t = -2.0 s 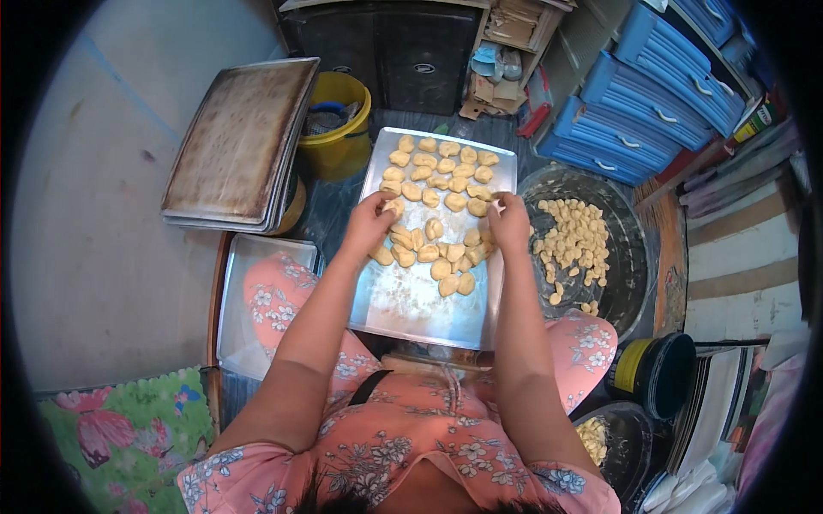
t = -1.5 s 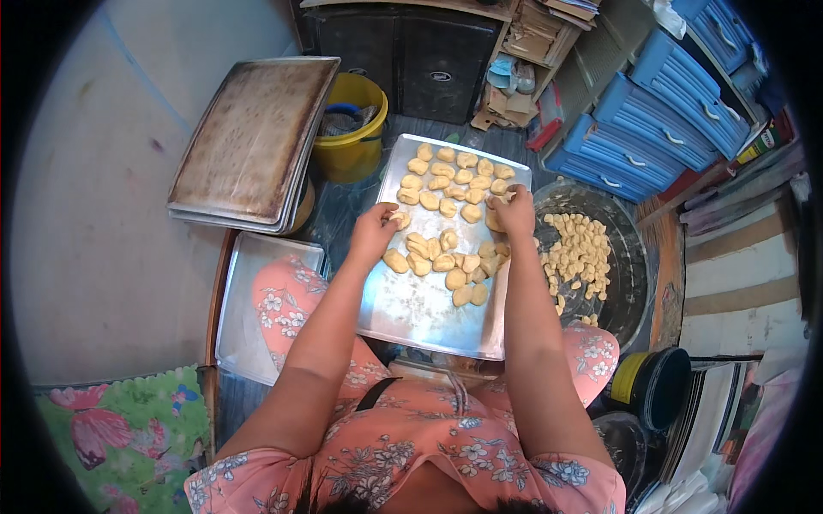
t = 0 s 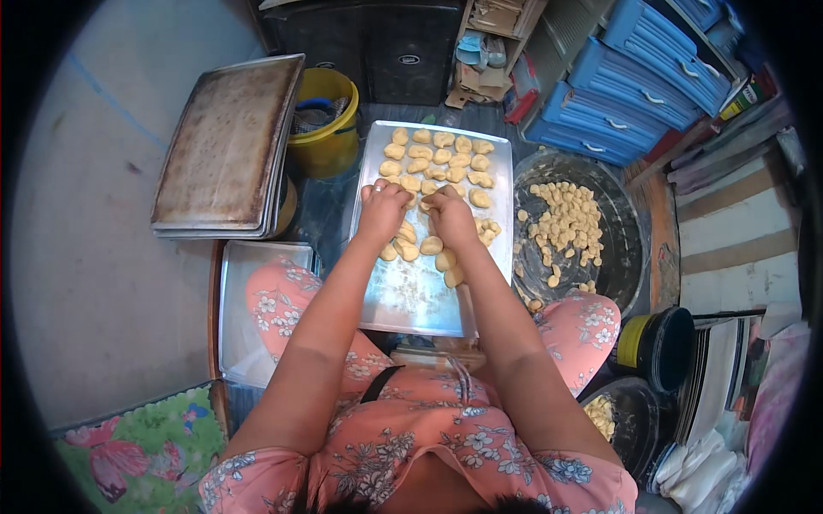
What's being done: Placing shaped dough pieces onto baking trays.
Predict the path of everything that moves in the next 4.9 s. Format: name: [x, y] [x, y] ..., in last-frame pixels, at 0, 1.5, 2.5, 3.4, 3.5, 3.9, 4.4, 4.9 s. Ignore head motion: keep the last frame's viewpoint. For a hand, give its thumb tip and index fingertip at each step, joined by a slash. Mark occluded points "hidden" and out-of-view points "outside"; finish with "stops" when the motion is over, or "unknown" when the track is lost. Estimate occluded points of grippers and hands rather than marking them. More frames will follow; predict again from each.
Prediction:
oval dough piece: hidden [488, 228] [453, 210] stops
oval dough piece: [387, 252] [387, 252] [387, 252] [387, 252] [387, 252] [385, 253] [386, 221] [408, 200]
oval dough piece: hidden hidden hidden [491, 221] [494, 227] [418, 215] [426, 225] [430, 227]
left hand: [405, 208]/[409, 196] [438, 221]/[446, 210] [422, 211]/[428, 195] [383, 213]/[375, 202] [385, 226]/[377, 215] [386, 250]/[381, 235] [386, 216]/[383, 200] [397, 210]/[406, 197]
right hand: [433, 209]/[431, 197] [483, 227]/[488, 221] [452, 214]/[458, 196] [484, 224]/[495, 210] [488, 229]/[499, 216] [418, 225]/[417, 208] [426, 230]/[425, 215] [425, 231]/[428, 216]

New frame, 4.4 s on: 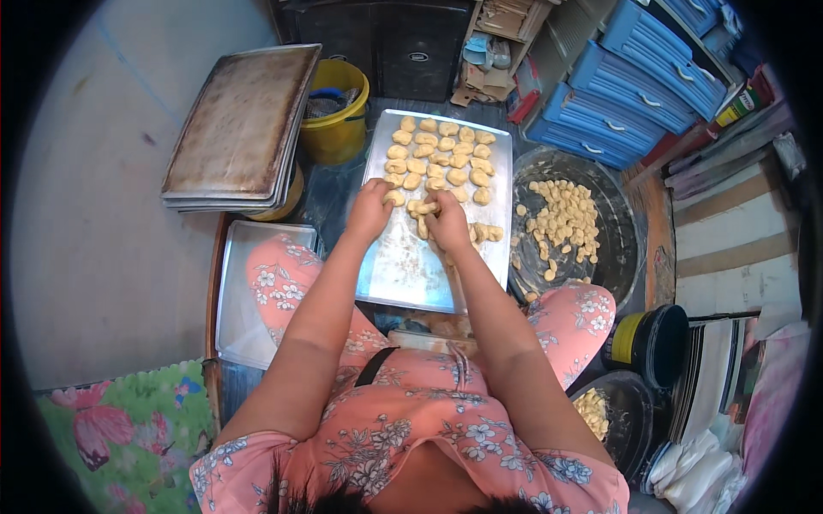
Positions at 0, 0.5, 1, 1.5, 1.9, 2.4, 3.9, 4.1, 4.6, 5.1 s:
oval dough piece: [395, 198] [417, 181] stops
oval dough piece: [432, 207] [435, 209] [433, 209] [446, 203] [473, 197] [487, 190] [484, 212] stops
oval dough piece: hidden hidden hidden hidden hidden hidden hidden [429, 234] [389, 213] [392, 213]
oval dough piece: hidden hidden hidden hidden hidden hidden [466, 250] [460, 265] [427, 211] [432, 217]
left hand: [394, 199]/[392, 182] [404, 194]/[414, 182] [408, 183]/[416, 179] [410, 206]/[418, 200] [407, 198]/[410, 196] [420, 207]/[426, 198] [446, 244]/[452, 234] [426, 255]/[435, 242] [384, 213]/[386, 204] [388, 217]/[388, 206]
right hand: [431, 213]/[431, 199] [430, 215]/[434, 200] [429, 214]/[433, 200] [444, 208]/[449, 195] [470, 198]/[475, 188] [477, 194]/[483, 180] [471, 257]/[470, 240] [467, 267]/[461, 253] [430, 213]/[432, 204] [441, 226]/[440, 211]

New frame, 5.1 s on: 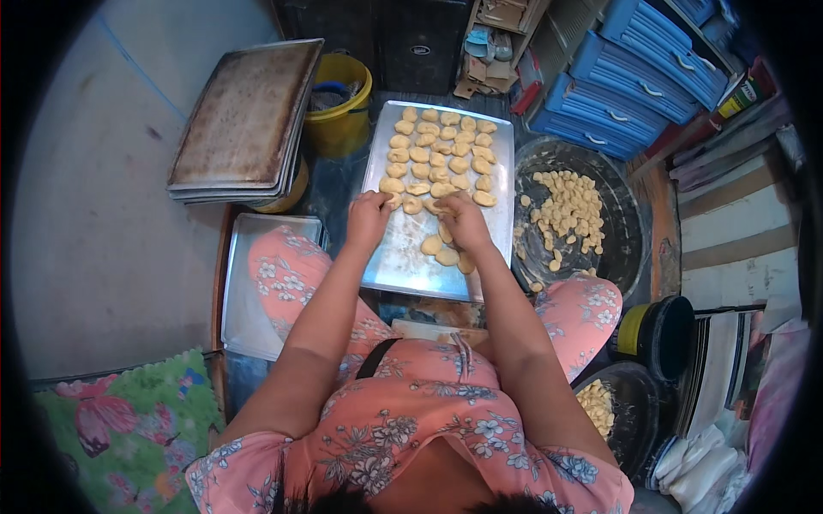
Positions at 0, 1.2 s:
left hand: [391, 206]/[390, 196] [435, 221]/[439, 211]
right hand: [443, 215]/[442, 199] [441, 248]/[447, 226]

